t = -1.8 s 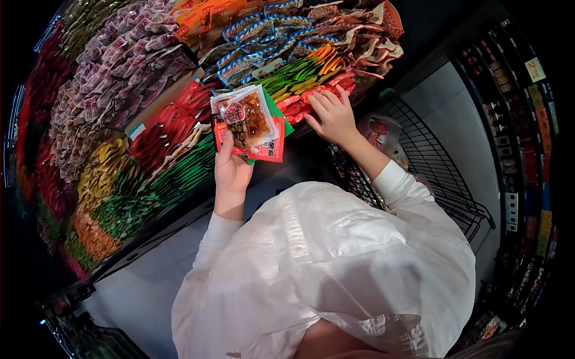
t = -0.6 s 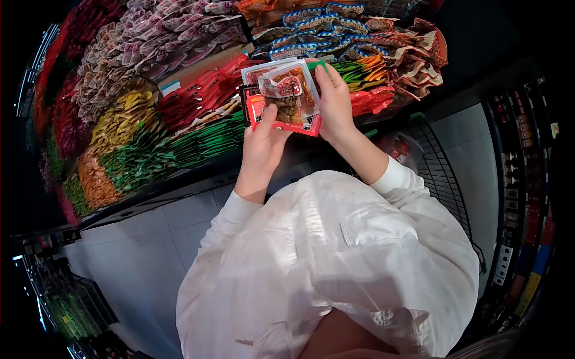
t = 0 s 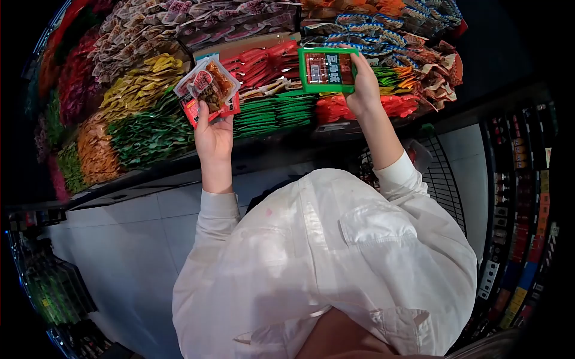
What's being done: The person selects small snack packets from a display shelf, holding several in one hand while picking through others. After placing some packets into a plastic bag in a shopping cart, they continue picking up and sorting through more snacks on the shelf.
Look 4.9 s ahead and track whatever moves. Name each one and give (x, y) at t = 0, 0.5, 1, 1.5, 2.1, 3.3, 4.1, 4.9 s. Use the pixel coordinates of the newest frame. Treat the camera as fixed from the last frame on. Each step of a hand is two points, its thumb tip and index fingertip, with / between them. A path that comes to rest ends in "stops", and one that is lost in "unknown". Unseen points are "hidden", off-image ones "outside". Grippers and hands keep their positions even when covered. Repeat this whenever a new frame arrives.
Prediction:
green snack packet: (328, 70) (319, 86) (311, 84) (312, 91) (290, 97) (293, 90) (284, 95) hidden
clear packet of orange-brown snack: (220, 80) (235, 89) (238, 89) (238, 89) (237, 90) (239, 90) (240, 92) (315, 86)
small clear snack packet with red-and-white label: (207, 89) (223, 94) (227, 94) (227, 94) (227, 95) (229, 96) (230, 98) (297, 95)
red snack packet: (226, 106) (242, 113) (245, 113) (245, 114) (246, 114) (246, 117) (247, 118) (298, 119)
white-edged snack packet with yellow and red label: (184, 84) (197, 84) (201, 84) (202, 84) (201, 85) (206, 83) (207, 84) (276, 68)
left hand: (200, 104)/(203, 91) (215, 105)/(216, 94) (219, 105)/(218, 95) (218, 106)/(218, 96) (219, 106)/(217, 96) (220, 108)/(220, 97) (220, 109)/(220, 98) (277, 103)/(289, 89)
right hand: (354, 55)/(341, 45) (334, 87)/(332, 75) (327, 89)/(318, 78) (328, 94)/(322, 84) (309, 103)/(299, 96) (291, 109)/(289, 102) (281, 120)/(292, 90) (307, 93)/(312, 80)

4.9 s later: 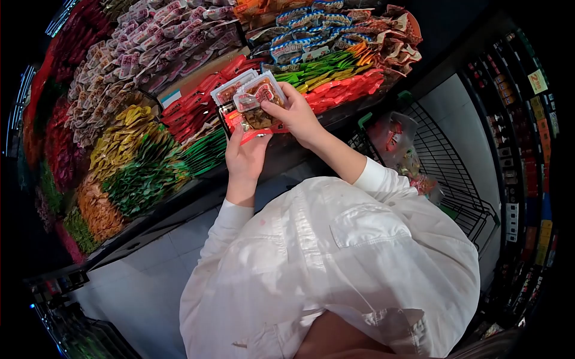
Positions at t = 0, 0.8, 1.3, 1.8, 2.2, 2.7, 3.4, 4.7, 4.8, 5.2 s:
clear packet of orange-brown snack: (268, 95) (295, 78) (315, 75) (298, 54) (259, 68) (258, 75) (229, 90) (223, 98) (222, 99) (214, 114)
small clear snack packet with red-and-white label: (254, 109) (288, 97) (293, 91) (183, 133) (178, 125) (186, 120) (152, 130) (143, 143) stops
red snack packet: (262, 131) (297, 123) (314, 110) (202, 126) (195, 121) (203, 120) (167, 127) (158, 138) stops
white-edged snack packet with yellow and red label: (227, 91) (265, 88) (273, 86) (167, 123) (163, 116) (177, 106) (142, 119) (133, 133) stops
left hand: (237, 123)/(246, 106) (293, 107)/(285, 90) (299, 100)/(288, 87) (188, 136)/(179, 129) (180, 132)/(170, 122) (188, 127)/(181, 115) (150, 138)/(153, 125) (143, 149)/(143, 138) (143, 149)/(143, 138) (138, 151)/(139, 140)
right hand: (261, 105)/(264, 90) (308, 74)/(296, 73) (318, 63)/(310, 59) (308, 50)/(308, 44) (269, 56)/(264, 49) (266, 69)/(265, 64) (242, 84)/(236, 75) (232, 92)/(226, 85) (230, 91)/(225, 85) (224, 110)/(214, 104)

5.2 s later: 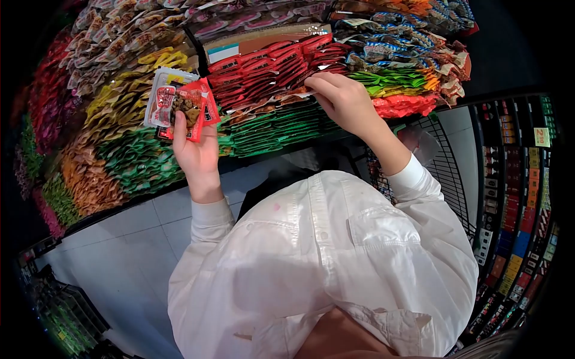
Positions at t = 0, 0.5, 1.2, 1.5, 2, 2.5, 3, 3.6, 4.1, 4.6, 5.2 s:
clear packet of orange-brown snack: (305, 93) (307, 85) (332, 82) (313, 83) hidden hidden hidden hidden hidden hidden hidden
small clear snack packet with red-and-white label: (178, 105) (179, 114) (231, 97) (237, 97) (262, 92) (315, 93) (355, 89) (253, 86) (67, 177) (61, 177) (35, 181)
red snack packet: (201, 102) (203, 110) (254, 104) (260, 104) (285, 100) (322, 131) (356, 116) (261, 117) (78, 194) (71, 191) (46, 202)
black snack packet: hidden hidden hidden hidden hidden hidden hidden hidden (63, 188) (60, 182) (42, 203)
white-edged snack packet with yellow and red label: (164, 86) (166, 94) (221, 76) (228, 74) (252, 70) (299, 78) (331, 71) (221, 78) (58, 174) (56, 171) (38, 195)
left hand: (175, 114)/(175, 98) (179, 123)/(179, 104) (226, 107)/(227, 88) (233, 106)/(233, 87) (257, 102)/(257, 83) (322, 111)/(318, 83) (357, 103)/(341, 69) (260, 100)/(232, 72) (74, 186)/(68, 168) (68, 184)/(61, 169) (45, 205)/(43, 193)
right hand: (318, 92)/(310, 82) (323, 86)/(318, 74) (345, 85)/(337, 74) (329, 92)/(321, 79) (309, 111)/(315, 98) (314, 91)/(327, 64) (366, 73)/(377, 78) (258, 78)/(264, 78) (56, 166)/(64, 171) (56, 187)/(59, 176) (31, 178)/(33, 174)

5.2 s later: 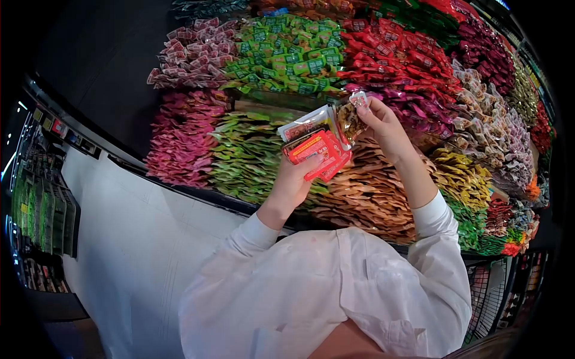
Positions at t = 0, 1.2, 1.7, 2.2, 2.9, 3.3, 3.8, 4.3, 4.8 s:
small clear snack packet with red-and-white label: (351, 118) (191, 49) hidden hidden hidden hidden hidden hidden hidden
red snack packet: (323, 155) (177, 106) (174, 110) (182, 111) (365, 151) (473, 182) (508, 200) (513, 201) (506, 204)
red snack packet: (305, 148) (170, 105) (165, 108) (174, 105) (350, 147) (451, 202) (482, 215) (503, 222) (502, 219)
black snack packet: (296, 142) (165, 105) (160, 107) (164, 111) (333, 156) (443, 190) (480, 205) (502, 214) (501, 213)
white-edged snack packet with yellow and red label: (304, 126) (170, 92) (166, 94) (170, 95) (339, 133) (446, 178) (485, 195) (505, 206) (503, 205)
left hand: (322, 158)/(320, 136) (171, 106)/(177, 98) (167, 109)/(174, 99) (173, 110)/(182, 97) (356, 168)/(357, 141) (451, 206)/(447, 187) (482, 219)/(481, 203) (503, 224)/(502, 214) (503, 221)/(500, 213)
right hand: (359, 107)/(354, 104) (184, 50)/(190, 49) (178, 44)/(188, 46) (173, 113)/(183, 81) (373, 155)/(379, 142) (474, 190)/(472, 184) (511, 204)/(509, 201) (514, 202)/(513, 195) (508, 203)/(505, 199)

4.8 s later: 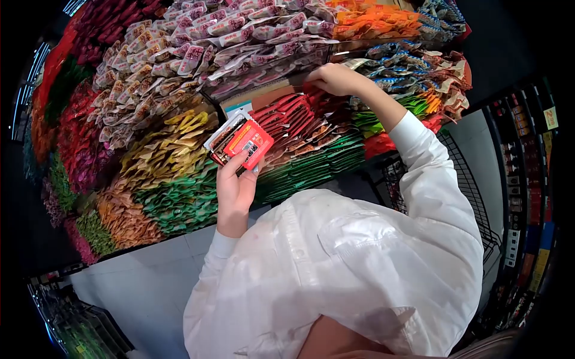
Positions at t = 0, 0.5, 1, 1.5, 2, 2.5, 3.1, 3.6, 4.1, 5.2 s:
red snack packet: (314, 88) (296, 103) hidden hidden hidden hidden hidden hidden hidden hidden
red snack packet: (249, 144) (251, 142) (248, 138) (277, 86) (291, 94) hidden hidden hidden hidden hidden
black snack packet: (225, 146) (225, 149) (224, 149) (239, 148) (233, 148) (256, 143) (346, 90) (367, 108) (351, 115) (325, 131)
white-edged snack packet with yellow and red label: (224, 131) (224, 129) (222, 128) (223, 132) (215, 135) (240, 128) (245, 152) hidden hidden hidden
left hand: (243, 152)/(240, 139) (244, 151)/(237, 134) (245, 147)/(239, 131) (229, 149)/(236, 136) (223, 150)/(229, 138) (246, 141)/(247, 127) (246, 153)/(244, 136) (289, 141)/(304, 137) (319, 146)/(321, 132) (314, 135)/(316, 130)
right hand: (316, 83)/(308, 81) (288, 104)/(294, 99) (256, 143)/(260, 136) (281, 81)/(275, 73) (282, 106)/(289, 95) (258, 144)/(255, 122) (355, 87)/(355, 76) (374, 104)/(369, 95) (364, 109)/(358, 101) (327, 145)/(325, 143)

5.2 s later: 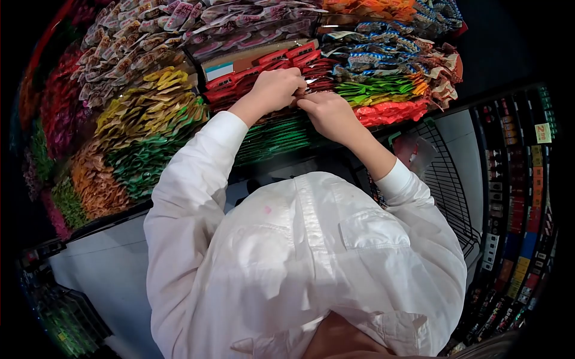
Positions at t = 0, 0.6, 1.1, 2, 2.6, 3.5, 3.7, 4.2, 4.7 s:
white-edged snack packet with yellow and red label: hidden (270, 92) (247, 99) (292, 90) (332, 71) (328, 76) (289, 91) (258, 118) (245, 113)
small clear packet of dark red snack: hidden hidden (253, 124) (235, 127) (220, 128) (241, 124) hidden hidden hidden
left hand: (294, 99)/(297, 94) (265, 95)/(272, 81) (239, 104)/(235, 89) (231, 121)/(224, 100) (213, 124)/(215, 130) (233, 127)/(234, 125) (235, 128)/(234, 123) (238, 120)/(240, 116) (236, 110)/(239, 109)
right hand: (306, 108)/(305, 105) (304, 127)/(306, 109) (304, 128)/(306, 111) (310, 84)/(300, 78) (354, 71)/(343, 64) (348, 76)/(339, 69) (309, 89)/(302, 81) (278, 114)/(267, 104) (265, 116)/(255, 107)

